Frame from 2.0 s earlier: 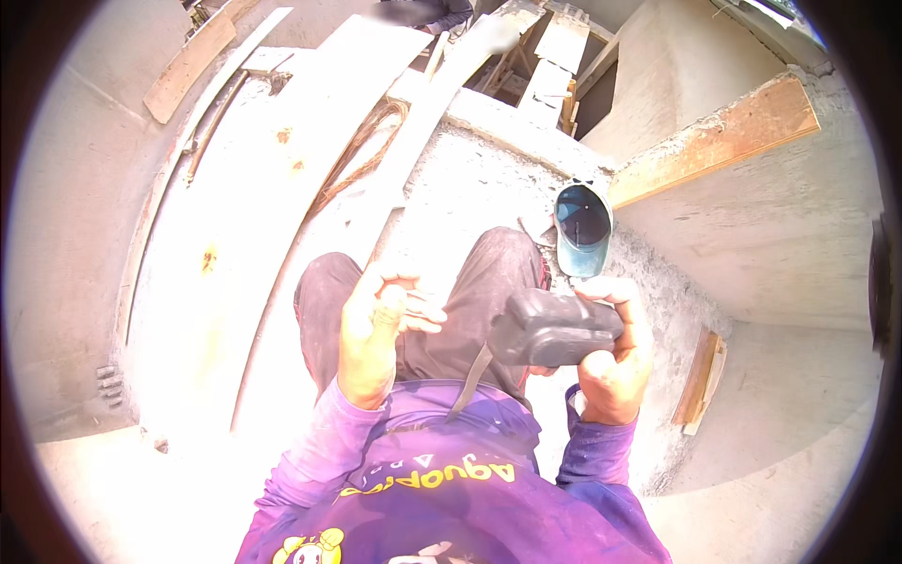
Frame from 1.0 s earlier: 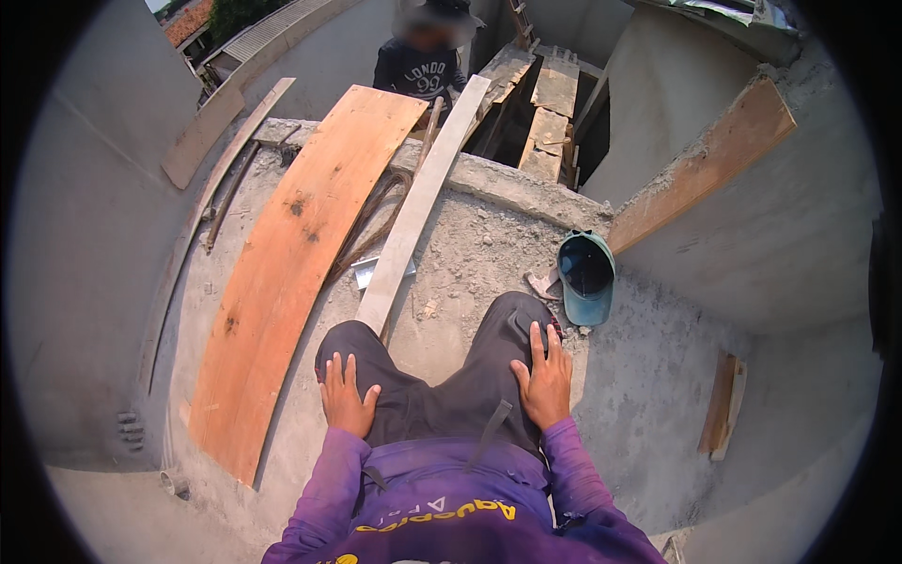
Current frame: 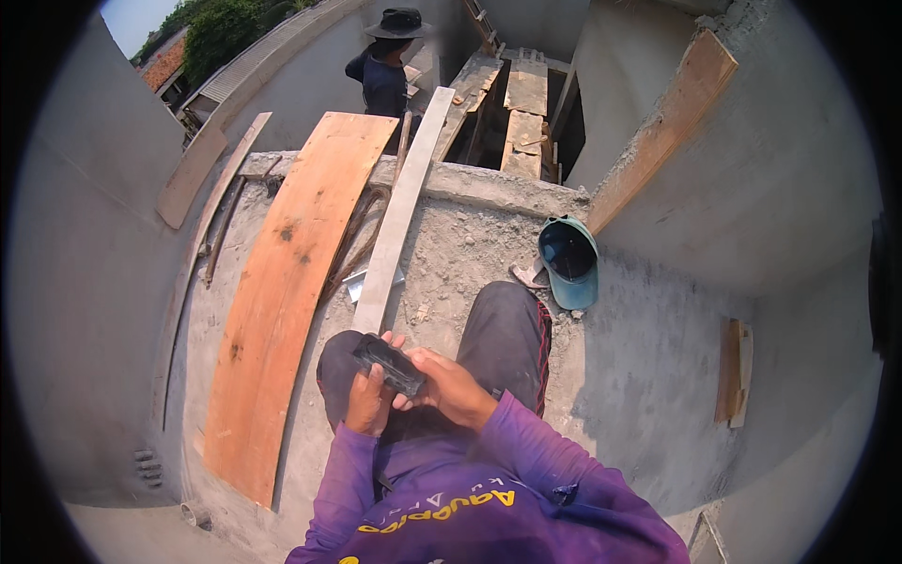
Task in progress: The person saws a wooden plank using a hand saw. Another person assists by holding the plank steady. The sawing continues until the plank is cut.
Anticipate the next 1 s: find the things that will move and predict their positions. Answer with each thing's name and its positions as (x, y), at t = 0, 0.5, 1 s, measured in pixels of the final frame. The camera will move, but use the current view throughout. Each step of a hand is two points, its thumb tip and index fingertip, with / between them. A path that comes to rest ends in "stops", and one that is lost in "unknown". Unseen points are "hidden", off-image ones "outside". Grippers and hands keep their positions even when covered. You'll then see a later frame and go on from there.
small black device: (389, 365) (311, 424) (323, 483)
left hand: (380, 365)/(386, 339) (324, 420)/(308, 416) (339, 462)/(322, 462)
right hand: (416, 354)/(398, 353) (555, 286)/(556, 279) (567, 272)/(566, 268)

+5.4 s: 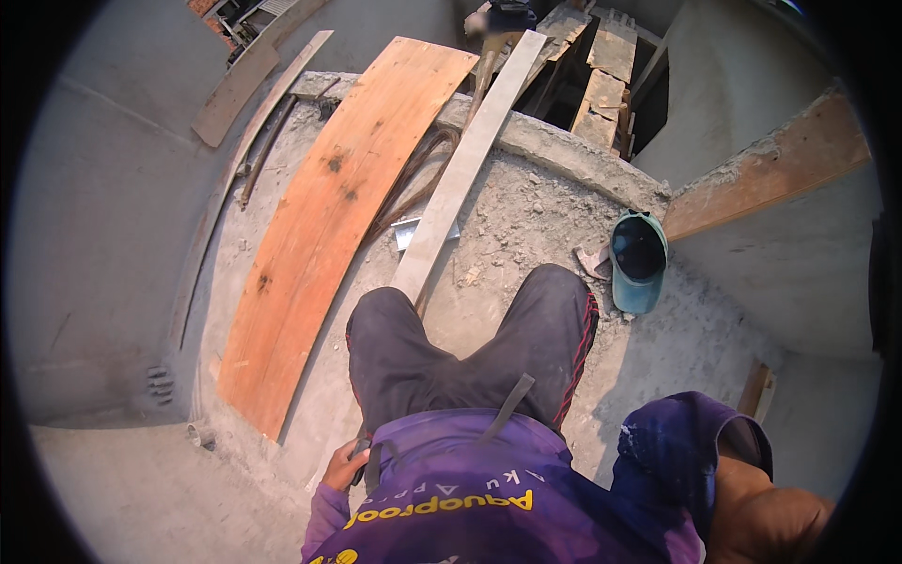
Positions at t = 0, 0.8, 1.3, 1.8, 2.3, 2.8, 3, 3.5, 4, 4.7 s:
small black device: (358, 450) (356, 455) (369, 458) (371, 489) outside outside outside (321, 562) hidden hidden
teal baseball cap: (638, 261) (627, 263) (637, 246) (492, 292) (527, 327) (441, 376) (523, 329) (692, 379) (653, 318) (650, 240)
left hand: (368, 451)/(372, 444) (362, 462)/(369, 452) (382, 463)/(380, 446) (381, 491)/(390, 482) (366, 562)/(377, 552) outside outside outside/(334, 539) (294, 561)/(304, 524) (346, 447)/(343, 425)

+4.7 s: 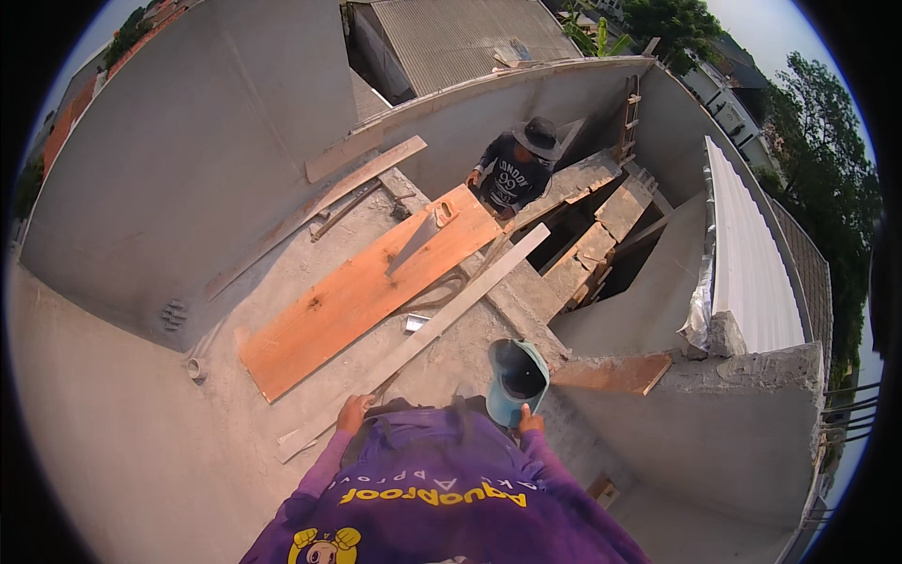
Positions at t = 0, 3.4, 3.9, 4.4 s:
left hand: (371, 407)/(370, 398) (277, 176)/(283, 184) (315, 178)/(330, 171) (324, 209)/(333, 203)
right hand: (524, 401)/(525, 420) (283, 287)/(286, 292) (352, 276)/(352, 278) (454, 214)/(464, 221)

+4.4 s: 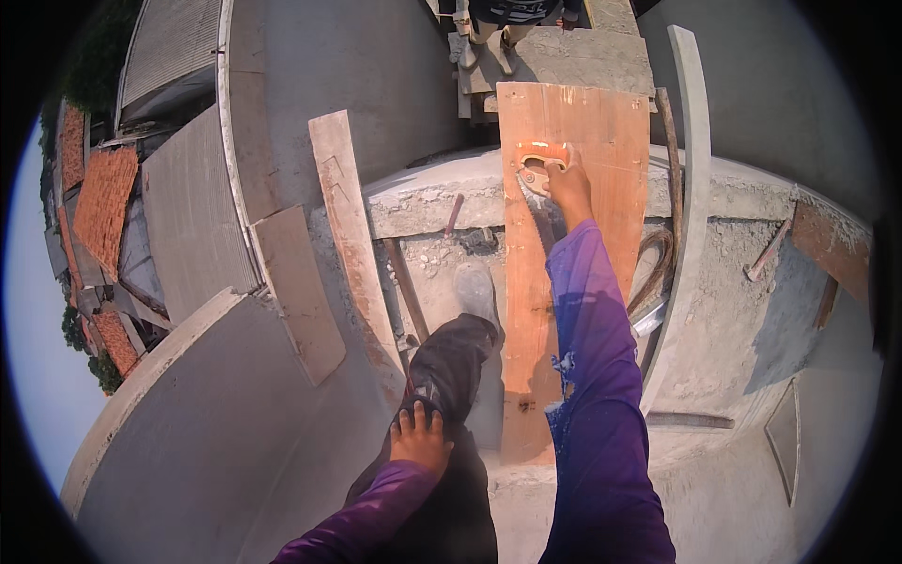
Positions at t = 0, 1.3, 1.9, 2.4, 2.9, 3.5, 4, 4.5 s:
hand saw with orange handle: (543, 202) (640, 500) (528, 487) (454, 412) (562, 339) (638, 409) (632, 385) (638, 375)
left hand: (449, 444)/(433, 410) (429, 411)/(428, 394) (470, 519)/(477, 505) (414, 500)/(421, 477) (530, 447)/(530, 409) (492, 285)/(478, 278) (503, 258)/(504, 253) (472, 252)/(456, 237)
right hand: (547, 162)/(564, 147) (576, 561)/(617, 552) (450, 543)/(466, 540) (574, 405)/(577, 401) (500, 452)/(539, 428) (630, 476)/(637, 472) (648, 470)/(649, 464) (655, 467)/(652, 460)

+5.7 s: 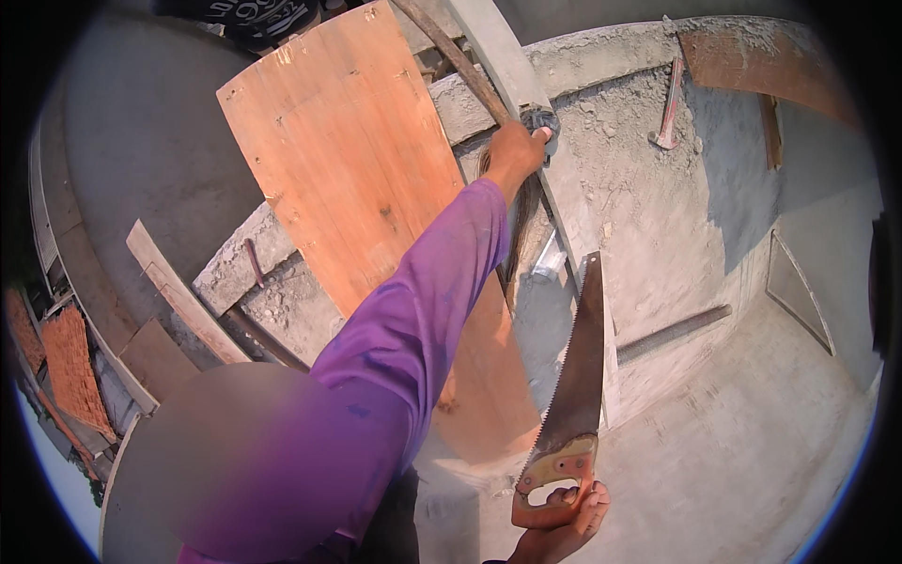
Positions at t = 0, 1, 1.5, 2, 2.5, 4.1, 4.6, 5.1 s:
hand saw with orange handle: (574, 402) (564, 395) (572, 428) (563, 432) (561, 413) (400, 437) (492, 414) (474, 332)
wide orange plywood plank: (388, 233) (388, 233) (388, 233) (388, 233) (400, 252) (329, 172) stops
short red carpenter pencil: (254, 261) (285, 227) (531, 172) (579, 120) stops
left hand: (548, 136)/(524, 148) (291, 236)/(284, 237) (536, 165)/(528, 170) (399, 240)/(388, 242) (326, 272)/(345, 273) outside outside (336, 548)/(355, 547)
right hand: (594, 491)/(593, 479) (592, 495)/(590, 482) (585, 517)/(582, 504) (569, 510)/(564, 500) (584, 508)/(591, 500) outside/(544, 563) (583, 559)/(596, 546) (575, 536)/(602, 519)

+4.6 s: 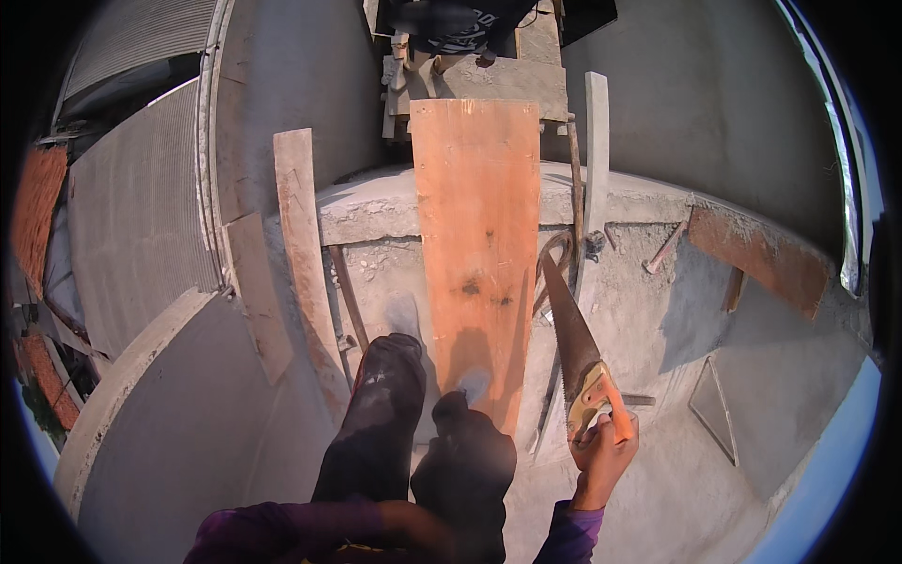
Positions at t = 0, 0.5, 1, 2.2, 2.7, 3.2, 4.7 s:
hand saw with orange handle: (579, 345) (601, 307) (572, 213) (524, 186) (522, 190) (521, 190) (518, 160)
left hand: (441, 554)/(441, 554) (444, 432)/(444, 439) (446, 129)/(432, 101) (489, 96)/(480, 99) stops
right hand: (604, 419)/(608, 415) (612, 388)/(620, 382) (601, 291)/(603, 287) (540, 261)/(547, 258) (532, 260)/(543, 255) (527, 262)/(540, 254) (527, 219)/(530, 207)

